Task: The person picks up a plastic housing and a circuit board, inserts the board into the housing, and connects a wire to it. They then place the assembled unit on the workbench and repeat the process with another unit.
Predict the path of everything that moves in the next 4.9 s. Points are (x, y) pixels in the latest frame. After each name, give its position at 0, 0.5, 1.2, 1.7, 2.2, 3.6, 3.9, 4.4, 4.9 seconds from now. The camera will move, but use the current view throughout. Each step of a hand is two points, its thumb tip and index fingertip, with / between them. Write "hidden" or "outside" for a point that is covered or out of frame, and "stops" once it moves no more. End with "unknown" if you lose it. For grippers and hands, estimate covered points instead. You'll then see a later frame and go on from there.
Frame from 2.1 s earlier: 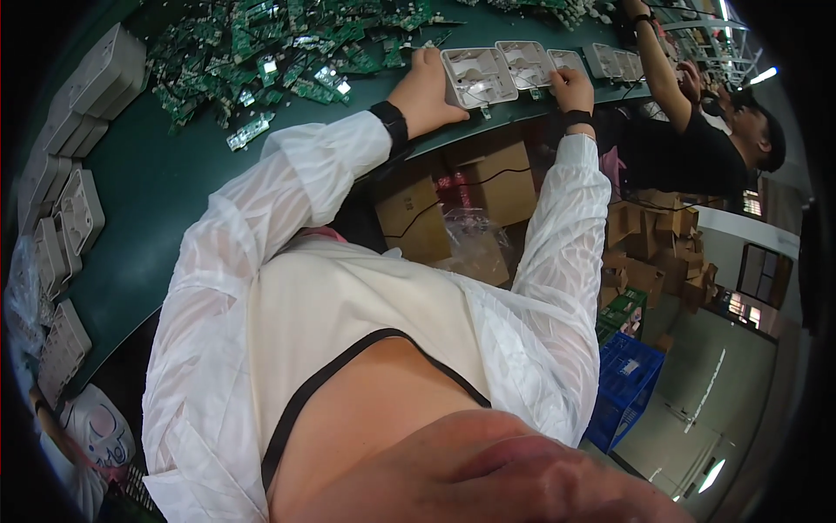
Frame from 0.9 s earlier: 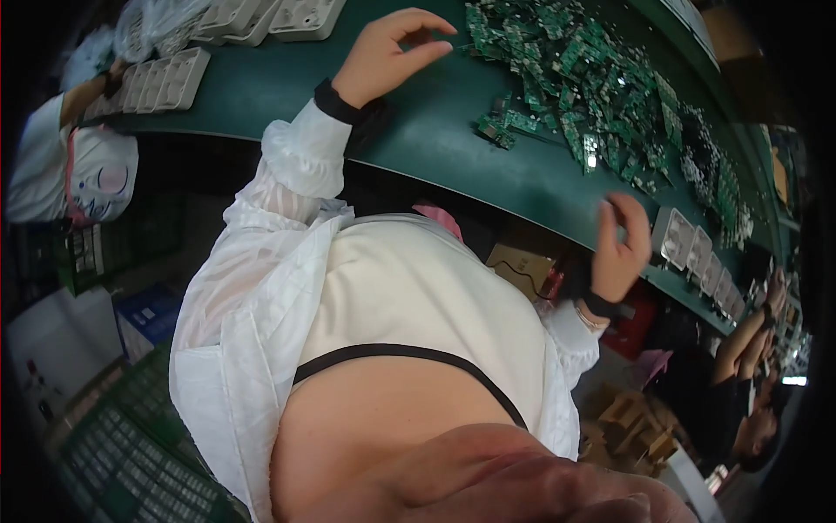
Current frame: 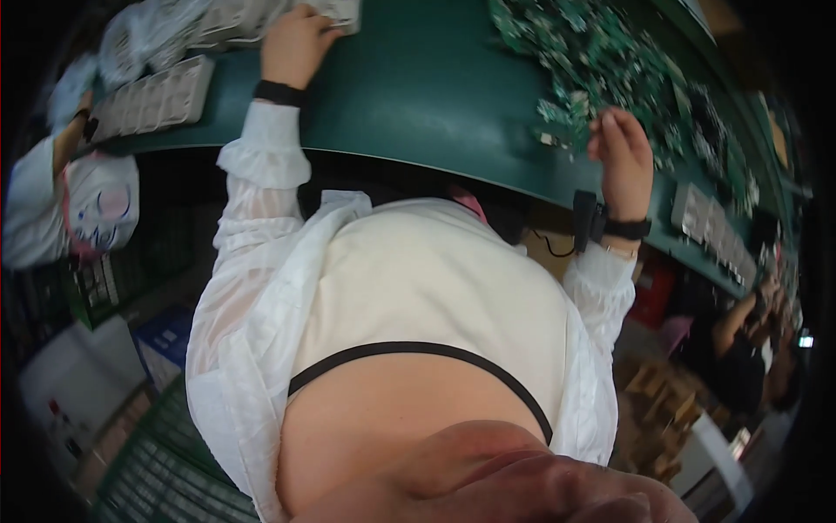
white plastic housing: (327, 13) (448, 114) (481, 126) (491, 136) (501, 141) (494, 133) (495, 133) (503, 143) (500, 145)
green circuit board with wire: (583, 107) (618, 146) (569, 152) (546, 132) (493, 128) (497, 119) (499, 118) (513, 129) (514, 130)
left hand: (335, 31)/(323, 23) (394, 136)/(406, 125) (444, 164)/(443, 83) (455, 170)/(463, 98) (462, 185)/(475, 103) (454, 169)/(461, 93) (458, 170)/(465, 91) (466, 176)/(477, 102) (461, 179)/(475, 103)
right hand: (597, 127)/(593, 118) (618, 173)/(617, 162) (546, 163)/(553, 155) (510, 157)/(513, 147) (483, 159)/(490, 152) (483, 147)/(484, 143) (486, 145)/(487, 142) (497, 160)/(497, 151) (547, 152)/(548, 142)

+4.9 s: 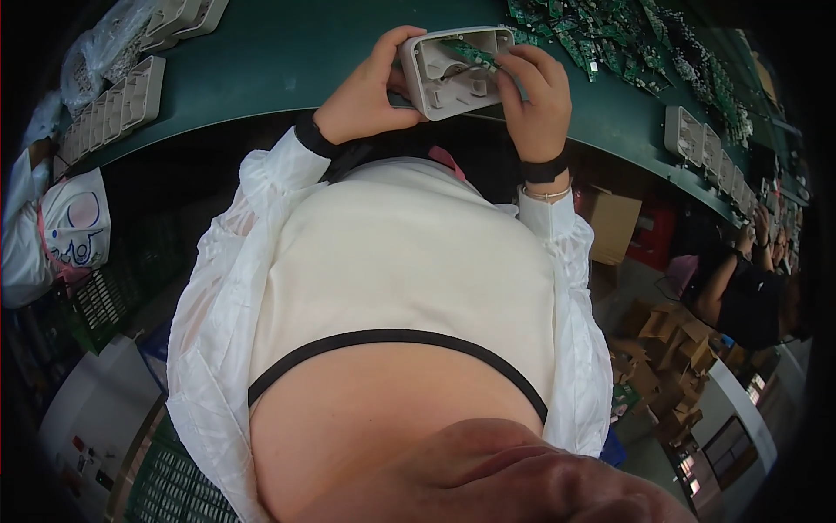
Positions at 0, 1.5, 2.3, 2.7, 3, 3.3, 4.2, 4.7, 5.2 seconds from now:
white plastic housing: (457, 72) (447, 64) (453, 60) (458, 64) (595, 109) (634, 113) (648, 101) (652, 115) (652, 115)
green circuit board with wire: (470, 54) (459, 108) (458, 103) (460, 114) (592, 150) hidden hidden (648, 147) (648, 147)
white plastic housing: hidden hidden hidden hidden hidden hidden (198, 7) (286, 1) (397, 41)
left hand: (422, 115)/(422, 34) (421, 112)/(406, 35) (424, 108)/(417, 30) (424, 113)/(414, 32) (416, 117)/(424, 51) (367, 89)/(371, 39) (184, 10)/(169, 4) (282, 18)/(275, 6) (373, 88)/(375, 77)
right hand: (511, 72)/(508, 59) (449, 110)/(458, 87) (460, 103)/(460, 82) (470, 111)/(466, 97) (593, 148)/(592, 137) (640, 146)/(640, 138) (629, 121)/(633, 109) (535, 50)/(547, 44) (553, 70)/(554, 60)

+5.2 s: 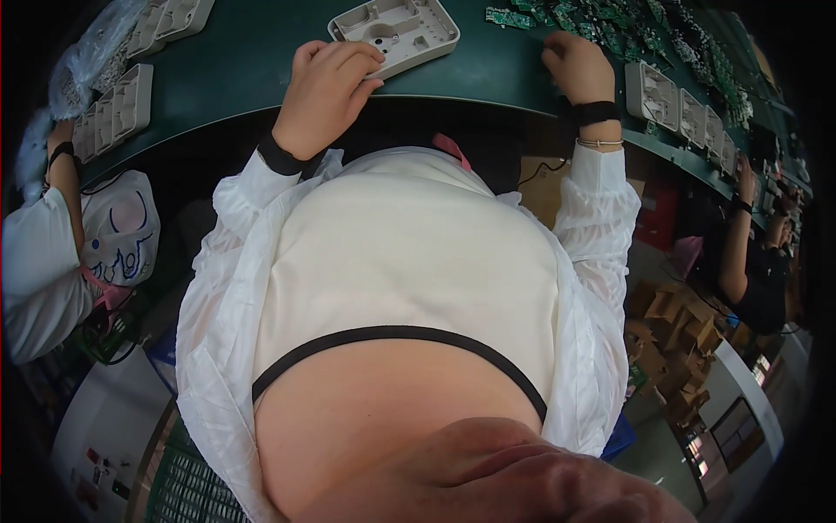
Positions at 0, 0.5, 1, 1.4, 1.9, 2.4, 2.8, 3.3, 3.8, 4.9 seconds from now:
white plastic housing: (395, 31) (391, 32) (395, 37) (398, 41) (401, 45) (406, 54) (405, 57) (413, 58) (413, 58) (423, 54)
green circuit board with wire: hidden hidden hidden hidden (571, 37) (556, 64) (513, 62) (500, 57) (494, 64) (451, 87)
left hand: (373, 80)/(375, 69) (369, 85)/(369, 55) (382, 88)/(335, 11) (382, 95)/(340, 14) (389, 99)/(350, 11) (400, 110)/(356, 19) (407, 122)/(348, 29) (414, 114)/(372, 20) (402, 110)/(368, 29) (421, 102)/(393, 16)
right hand: (552, 54)/(551, 44) (556, 59)/(550, 42) (509, 83)/(508, 76) (498, 69)/(498, 59) (555, 81)/(546, 68) (523, 65)/(518, 53) (434, 69)/(429, 57) (430, 72)/(422, 59) (423, 81)/(419, 65) (464, 99)/(453, 76)

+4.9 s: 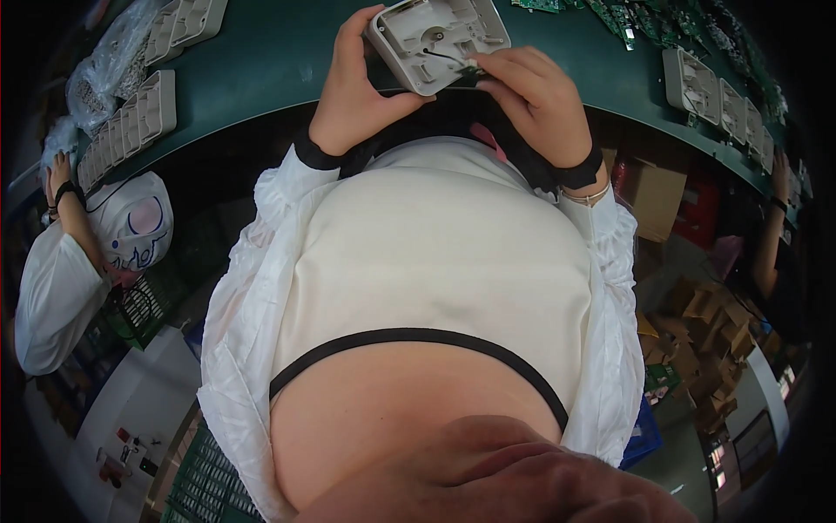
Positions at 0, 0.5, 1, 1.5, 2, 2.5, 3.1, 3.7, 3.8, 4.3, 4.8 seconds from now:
white plastic housing: (438, 39) (439, 45) (435, 41) (463, 35) (664, 87) (701, 112) (707, 115) (696, 108) stops
green circuit board with wire: (473, 73) (457, 96) (453, 93) (492, 97) (642, 120) (670, 130) (685, 137) (698, 143) stops
white plastic housing: (158, 103) (158, 103) (158, 103) (158, 103) outside outside (375, 12) (404, 29) (402, 29) (433, 27) (460, 45)
white plastic housing: (136, 120) (136, 120) (136, 120) (136, 120) (188, 5) (184, 2) outside outside outside (321, 27) (321, 27)
left hand: (442, 91)/(397, 1) (432, 100)/(382, 10) (435, 98)/(380, 15) (424, 85)/(396, 1) (234, 5)/(197, 12) (218, 11)/(191, 14) (350, 58)/(328, 33) (390, 80)/(373, 52) (390, 80)/(373, 54) (409, 77)/(396, 52) (433, 89)/(424, 61)
right hand: (490, 86)/(475, 62) (479, 108)/(465, 86) (461, 86)/(459, 65) (499, 88)/(489, 79) (640, 114)/(641, 103) (670, 124)/(672, 115) (703, 139)/(704, 129) (631, 23)/(637, 19) (630, 20)/(633, 16) (616, 33)/(605, 32) (666, 37)/(662, 31)

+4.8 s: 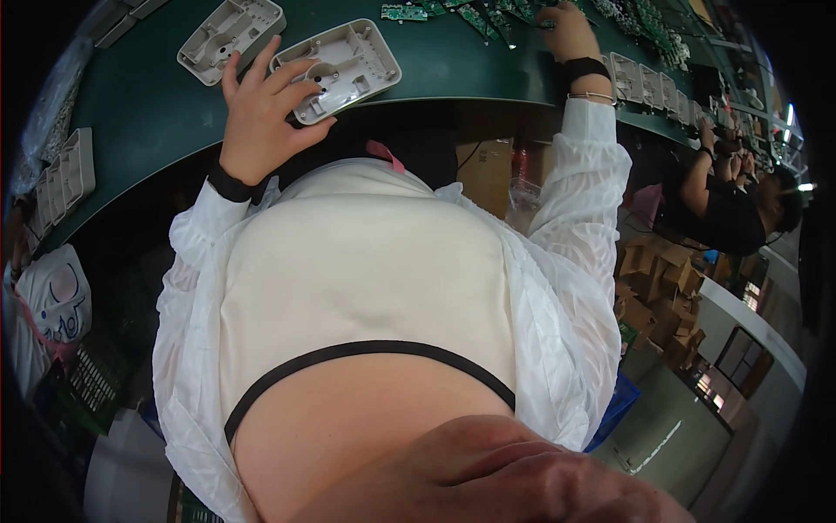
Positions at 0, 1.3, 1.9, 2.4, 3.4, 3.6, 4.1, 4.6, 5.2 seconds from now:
green circuit board with wire: hidden (469, 31) (409, 41) (385, 54) (401, 54) (397, 53) (416, 59) (382, 95) (365, 123)
left hand: (324, 116)/(313, 91) (330, 110)/(290, 34) (350, 106)/(279, 37) (345, 109)/(284, 41) (337, 109)/(287, 32) (336, 111)/(280, 39) (337, 104)/(289, 34) (343, 108)/(296, 32) (345, 115)/(295, 44)
right hand: (546, 20)/(542, 14) (392, 57)/(387, 47) (347, 80)/(348, 70) (365, 82)/(363, 69) (411, 57)/(439, 66) (411, 61)/(433, 65) (420, 66)/(422, 47) (389, 102)/(377, 85) (374, 133)/(368, 119)

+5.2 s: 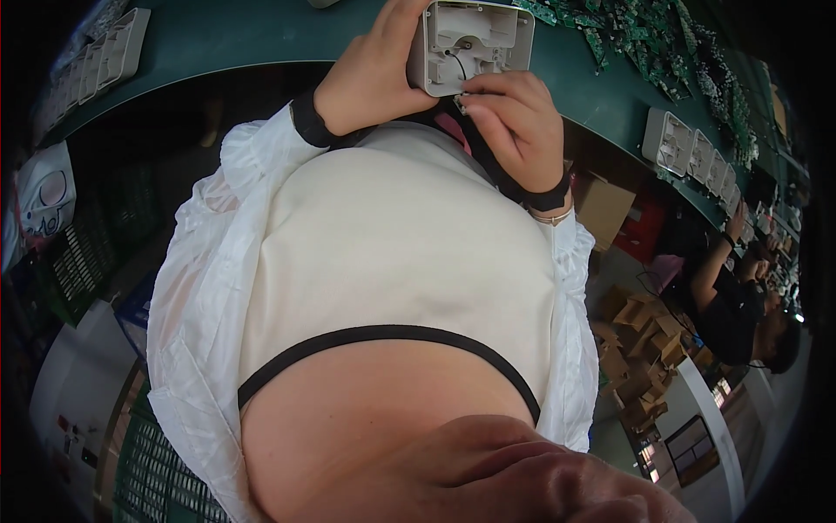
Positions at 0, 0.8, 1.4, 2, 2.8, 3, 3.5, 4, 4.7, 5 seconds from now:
white plastic housing: (473, 48) (468, 39) (617, 130) (637, 114) (623, 111) stops
white plastic housing: outside outside outside outside outside outside (281, 15) (394, 21) (418, 36) (421, 30)
green circuit board with wire: (462, 101) (459, 98) (606, 167) (623, 148) (616, 150) stops
green circuit board with wire: hidden hidden hidden hidden hidden (703, 69) (684, 24) (532, 38) (514, 43) (503, 35)
left hand: (447, 85)/outside (449, 91)/outside (571, 62)/(595, 62) (559, 48)/(576, 44) (325, 2)/outside (297, 11)/outside (322, 48)/outside (394, 64)/outside (416, 71)/outside (406, 69)/outside
right hand: (469, 115)/(471, 99) (478, 99)/(470, 85) (610, 169)/(607, 160) (627, 145)/(624, 133) (702, 45)/(695, 41) (735, 56)/(730, 47) (708, 52)/(703, 37) (427, 43)/(428, 31) (422, 58)/(422, 43) (470, 104)/(457, 72)

